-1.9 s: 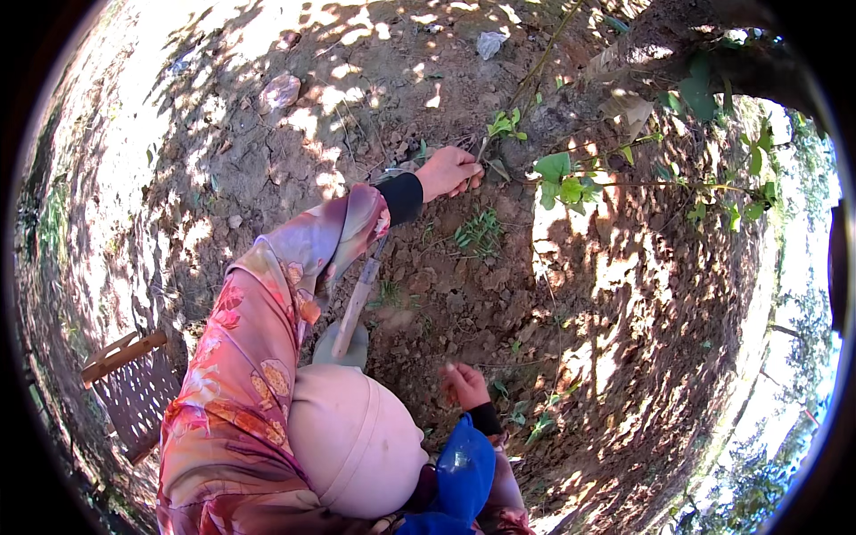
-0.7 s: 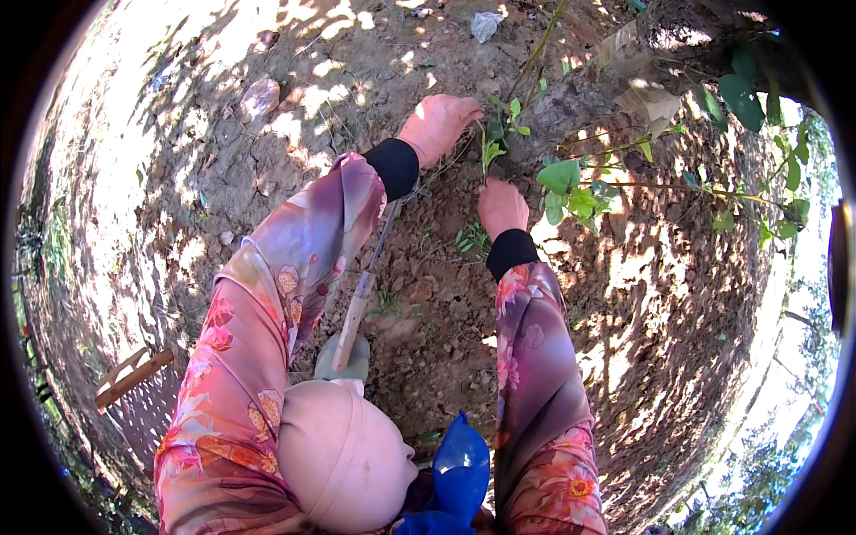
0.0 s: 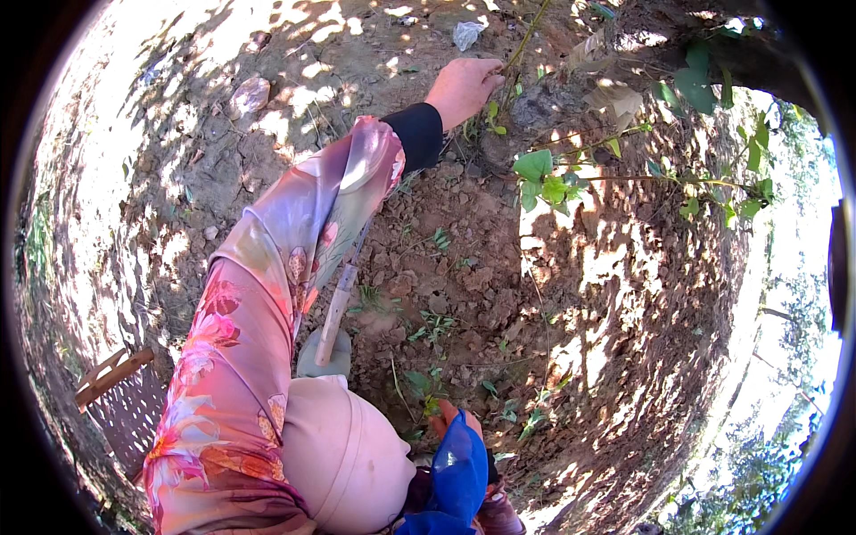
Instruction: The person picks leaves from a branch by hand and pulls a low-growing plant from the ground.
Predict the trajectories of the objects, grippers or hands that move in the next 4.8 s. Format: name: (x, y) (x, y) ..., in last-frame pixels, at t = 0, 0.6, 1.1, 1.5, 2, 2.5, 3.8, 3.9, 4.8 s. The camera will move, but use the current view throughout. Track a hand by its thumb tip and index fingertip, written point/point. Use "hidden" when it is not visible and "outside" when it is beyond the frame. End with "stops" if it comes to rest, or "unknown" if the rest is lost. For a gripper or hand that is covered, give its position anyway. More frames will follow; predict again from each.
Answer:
small leafy sprig: (419, 385) (404, 387) (403, 389) (407, 392) (443, 368) (426, 394) stops
long thin green stem: (524, 40) (480, 57) (476, 108) (456, 138) (475, 356) (524, 386) (512, 381) stops
left hand: (503, 79)/(497, 76) (447, 94)/(435, 98) (432, 148)/(427, 147) (439, 158)/(428, 162) (419, 396)/(404, 399) (428, 349)/(411, 340) (415, 376)/(403, 370) (413, 375)/(401, 369) (458, 253)/(454, 255)
right hand: (435, 419)/(440, 408) (418, 417)/(420, 403) (419, 415)/(421, 406) (423, 416)/(425, 408) (444, 374)/(437, 377) (534, 393)/(536, 390) (519, 198)/(523, 205) (506, 216)/(509, 222) (494, 237)/(494, 256)

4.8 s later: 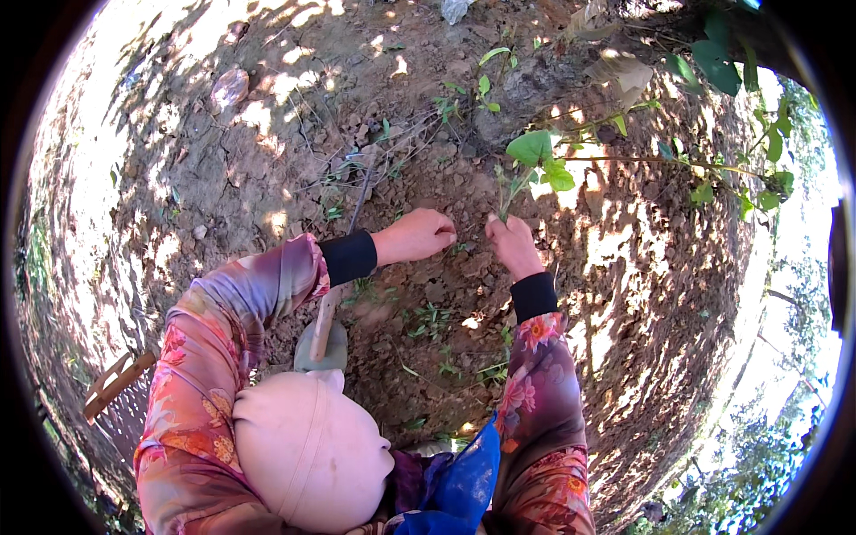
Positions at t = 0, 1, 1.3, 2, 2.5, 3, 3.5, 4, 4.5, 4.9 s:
short shoot with broad leaves: (538, 160) (537, 94) (536, 97) (517, 136) (488, 126) (478, 348) (508, 326) stops
long leafy branch: (716, 167) (716, 167) (716, 167) (716, 167) (716, 167) (716, 167) (716, 167) (672, 311) (627, 287) (583, 265)
left hand: (452, 237)/(449, 239) (505, 144)/(494, 146) (476, 145)/(473, 145) (458, 189)/(447, 190) (456, 203)/(442, 215) (409, 399)/(381, 392) (399, 387)/(401, 382) (393, 381)/(398, 374) (402, 377)/(404, 368) (400, 376)/(401, 369)
right hand: (491, 218)/(491, 238) (454, 430)/(458, 427) (448, 430)/(452, 430) (456, 397)/(467, 403) (453, 367)/(465, 373) (446, 366)/(451, 373) (571, 198)/(569, 193) (573, 191)/(578, 195) (553, 149)/(557, 155) (539, 130)/(545, 139)

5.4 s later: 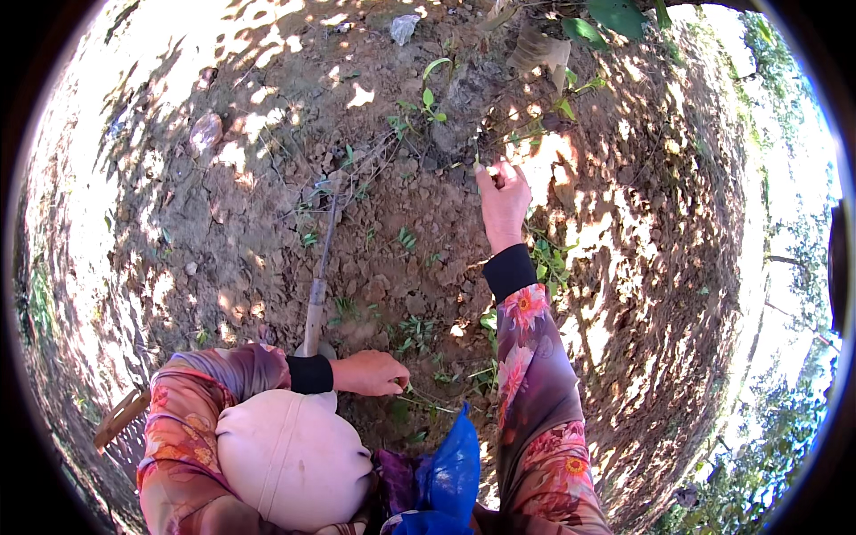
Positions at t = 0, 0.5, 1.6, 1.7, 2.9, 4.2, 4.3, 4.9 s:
long leafy branch: (548, 261) (548, 261) hidden hidden (579, 267) (575, 434) (576, 431) (553, 399)
left hand: (398, 392)/(400, 386) (400, 392)/(402, 386) (408, 394)/(410, 388) (405, 393)/(408, 387) (394, 381)/(395, 375) (370, 264)/(371, 240) (448, 233)/(454, 206) (535, 28)/(527, 17)
right hand: (479, 169)/(492, 181) (489, 183)/(516, 180) (542, 245)/(546, 226) (539, 238)/(543, 221) (492, 261)/(505, 275) (533, 455)/(542, 440) (535, 456)/(543, 440) (497, 486)/(503, 474)

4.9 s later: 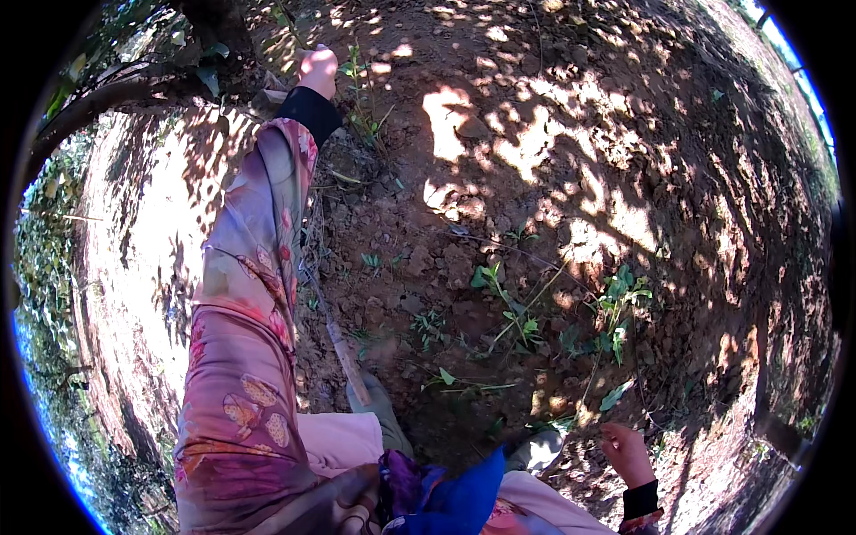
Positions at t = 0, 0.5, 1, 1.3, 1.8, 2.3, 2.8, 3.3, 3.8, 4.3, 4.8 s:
small hand hoe with wooden handle: (333, 325) (333, 325) (333, 325) (333, 325) (333, 325) (333, 325) (333, 325) (333, 325) (326, 322) (435, 314) (495, 342)
long leafy branch: (613, 314) (614, 306) (624, 319) (619, 326) (619, 335) (620, 330) (621, 330) (621, 339) (630, 335) (652, 337) (652, 337)
leafy shoot with large leaves: (288, 27) (529, 135) (390, 80) (476, 96) (397, 2) (326, 97) (372, 115) (674, 339) (674, 339) (668, 360) (626, 339)
left hand: (327, 57)/(319, 56) (439, 118)/(438, 117) (396, 128)/(391, 133) (389, 115)/(386, 118) (361, 102)/(361, 106) (339, 165)/(339, 170) (363, 209)/(360, 210) (562, 361)/(550, 344) (356, 346)/(334, 360) (427, 343)/(422, 346) (471, 379)/(462, 368)
right hand: (604, 443)/(607, 426) (600, 428)/(601, 410) (597, 433)/(599, 414) (599, 433)/(599, 414) (601, 428)/(602, 408) (601, 427)/(602, 407) (595, 414)/(595, 393) (585, 406)/(585, 383) (594, 398)/(592, 381) (635, 387)/(638, 384) (606, 351)/(635, 336)

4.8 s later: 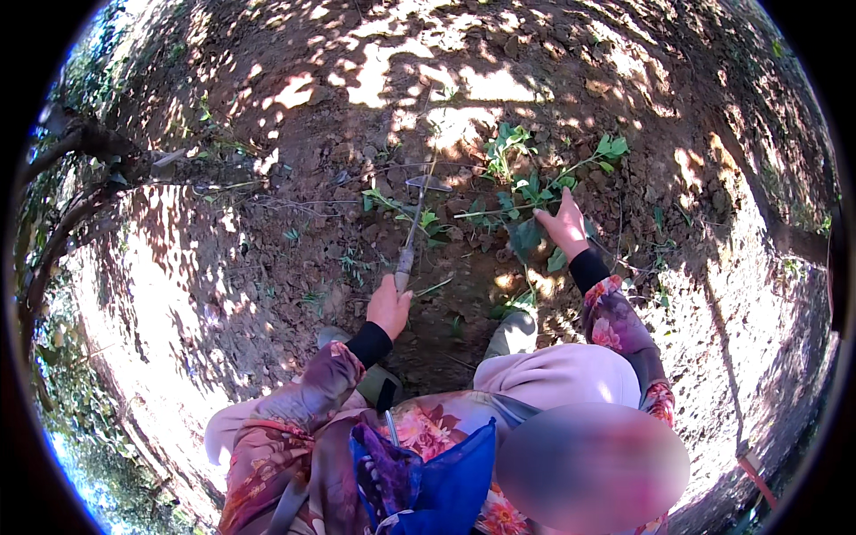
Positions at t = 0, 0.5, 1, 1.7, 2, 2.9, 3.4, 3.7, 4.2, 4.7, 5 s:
small hand hoe with wooden handle: (408, 249) (353, 263) (452, 284) (330, 269) (330, 280) (273, 281) (275, 277) (271, 282) (275, 281) (277, 291) (272, 292)
long thin green stem: (431, 167) (431, 167) (437, 259) (476, 221) (476, 221) (476, 221) (476, 221) (476, 221) (476, 221) (476, 221) hidden
short shoot with broad leaves: (397, 210) (397, 210) (429, 225) (435, 227) (435, 227) (435, 227) (435, 227) (435, 227) (435, 227) (435, 227) hidden
leafy shoot with large leaves: (548, 191) (529, 178) hidden hidden hidden hidden hidden hidden hidden hidden hidden
bunch of leafy shoots: hidden hidden (503, 168) (607, 96) (617, 179) (588, 203) (687, 237) (679, 235) (549, 92) (511, 114) (448, 219)
left hand: (407, 292)/(395, 285) (370, 308)/(353, 292) (453, 343)/(437, 312) (351, 334)/(332, 306) (332, 325)/(327, 307) (235, 301)/(232, 275) (236, 293)/(231, 270) (234, 304)/(229, 282) (244, 302)/(239, 281) (242, 323)/(236, 311) (243, 317)/(237, 306)
right hand: (538, 213)/(566, 188) (519, 201)/(535, 180) (474, 216)/(498, 199) (616, 150)/(627, 137) (603, 231)/(628, 207) (588, 258)/(603, 243) (664, 261)/(676, 269) (659, 261)/(670, 265) (580, 120)/(581, 113) (539, 132)/(531, 117) (490, 214)/(485, 208)

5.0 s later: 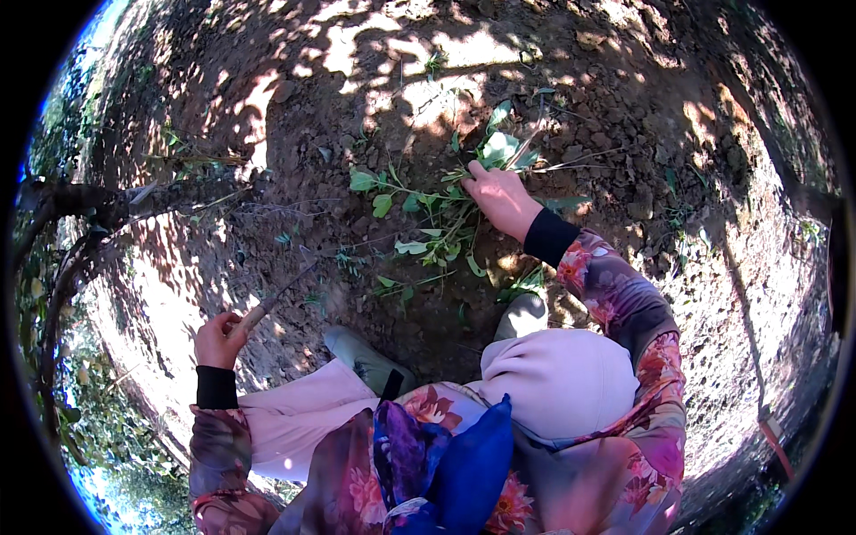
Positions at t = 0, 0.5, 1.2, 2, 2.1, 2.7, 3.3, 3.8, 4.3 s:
bunch of leafy shoots: (439, 203) (391, 197) (397, 160) (536, 11) (543, 37) (606, 74) (692, 182) (695, 248) (694, 211)
left hand: (243, 332)/(237, 322) (246, 330)/(239, 321) (246, 323)/(237, 319) (247, 325)/(238, 315) (244, 324)/(237, 316) (240, 325)/(233, 319) (237, 320)/(231, 315) (234, 318)/(228, 309) (247, 315)/(238, 309)
right hand: (484, 193)/(479, 186) (459, 215)/(450, 201) (451, 176)/(449, 174) (580, 51)/(582, 39) (586, 70)/(587, 67) (636, 132)/(634, 127) (691, 229)/(699, 229) (672, 273)/(679, 277) (675, 247)/(689, 248)

